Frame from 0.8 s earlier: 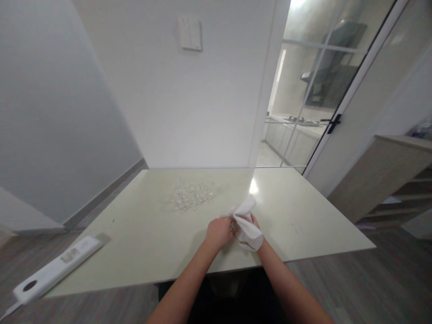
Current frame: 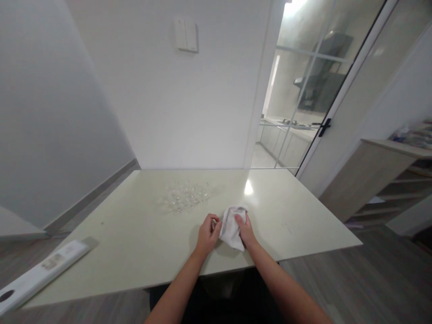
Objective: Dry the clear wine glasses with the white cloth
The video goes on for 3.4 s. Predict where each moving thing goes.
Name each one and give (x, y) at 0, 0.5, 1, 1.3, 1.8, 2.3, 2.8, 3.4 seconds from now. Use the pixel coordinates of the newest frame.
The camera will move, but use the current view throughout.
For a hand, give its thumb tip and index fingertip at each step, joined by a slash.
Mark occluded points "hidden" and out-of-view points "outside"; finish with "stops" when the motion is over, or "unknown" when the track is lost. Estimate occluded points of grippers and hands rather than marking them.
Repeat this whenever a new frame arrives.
left hand: (219, 223)/(218, 223) (219, 225)/(220, 221) (209, 215)/(214, 222) (208, 215)/(213, 222) (217, 224)/(217, 222) (212, 219)/(215, 219) (206, 214)/(211, 221) (209, 215)/(213, 222)
right hand: (235, 217)/(236, 212) (239, 213)/(235, 213) (227, 226)/(229, 214) (234, 218)/(230, 218) (240, 213)/(233, 215) (237, 215)/(232, 214) (228, 228)/(228, 218) unknown

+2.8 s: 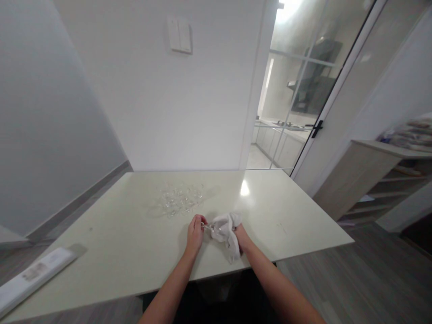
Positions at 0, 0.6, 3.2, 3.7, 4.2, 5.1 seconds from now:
white cloth: (228, 235) hidden hidden (225, 225) (228, 218) (223, 227)
clear wine glass: (217, 229) (219, 232) (220, 230) (216, 215) (233, 210) (211, 223)
left hand: (201, 216)/(206, 224) (205, 217)/(208, 224) (203, 218)/(208, 225) (200, 218)/(203, 221) (218, 226)/(221, 224) (210, 222)/(209, 214)

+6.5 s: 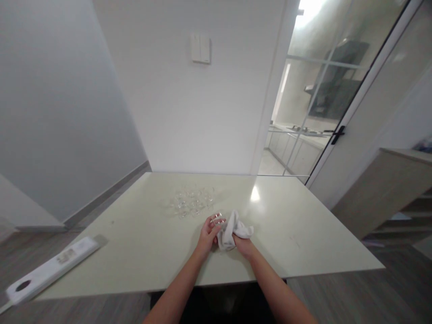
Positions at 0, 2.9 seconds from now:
white cloth: (233, 231) (229, 239)
clear wine glass: (220, 222) (259, 194)
left hand: (221, 226)/(218, 216) (216, 194)/(213, 183)

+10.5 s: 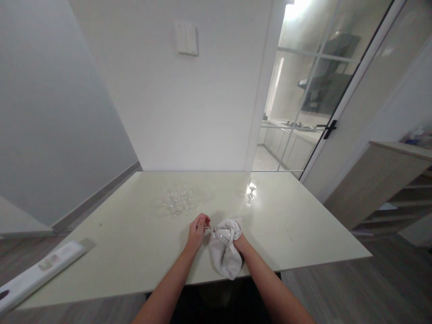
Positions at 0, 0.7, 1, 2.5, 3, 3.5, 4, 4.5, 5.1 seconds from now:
white cloth: (225, 248) (226, 247) (225, 247) hidden hidden hidden (221, 241) (220, 241) (219, 227)
clear wine glass: (219, 234) (219, 234) (219, 234) (221, 228) (232, 219) (225, 222) (216, 225) (216, 224) (199, 213)
left hand: (205, 216)/(210, 223) (205, 217)/(210, 223) (205, 216)/(210, 223) (205, 216)/(208, 225) (221, 227)/(219, 227) (215, 222)/(217, 226) (215, 228)/(219, 220) (215, 226)/(216, 212) (197, 211)/(199, 205)

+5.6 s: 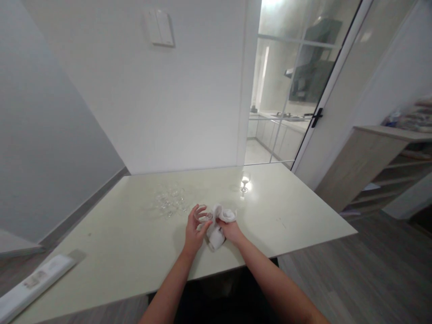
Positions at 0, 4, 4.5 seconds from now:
clear wine glass: (205, 217) (243, 193) (243, 193)
clear wine glass: (180, 199) (183, 201) (200, 216)
left hand: (210, 222)/(198, 206) (193, 210)/(184, 205) (197, 213)/(197, 209)

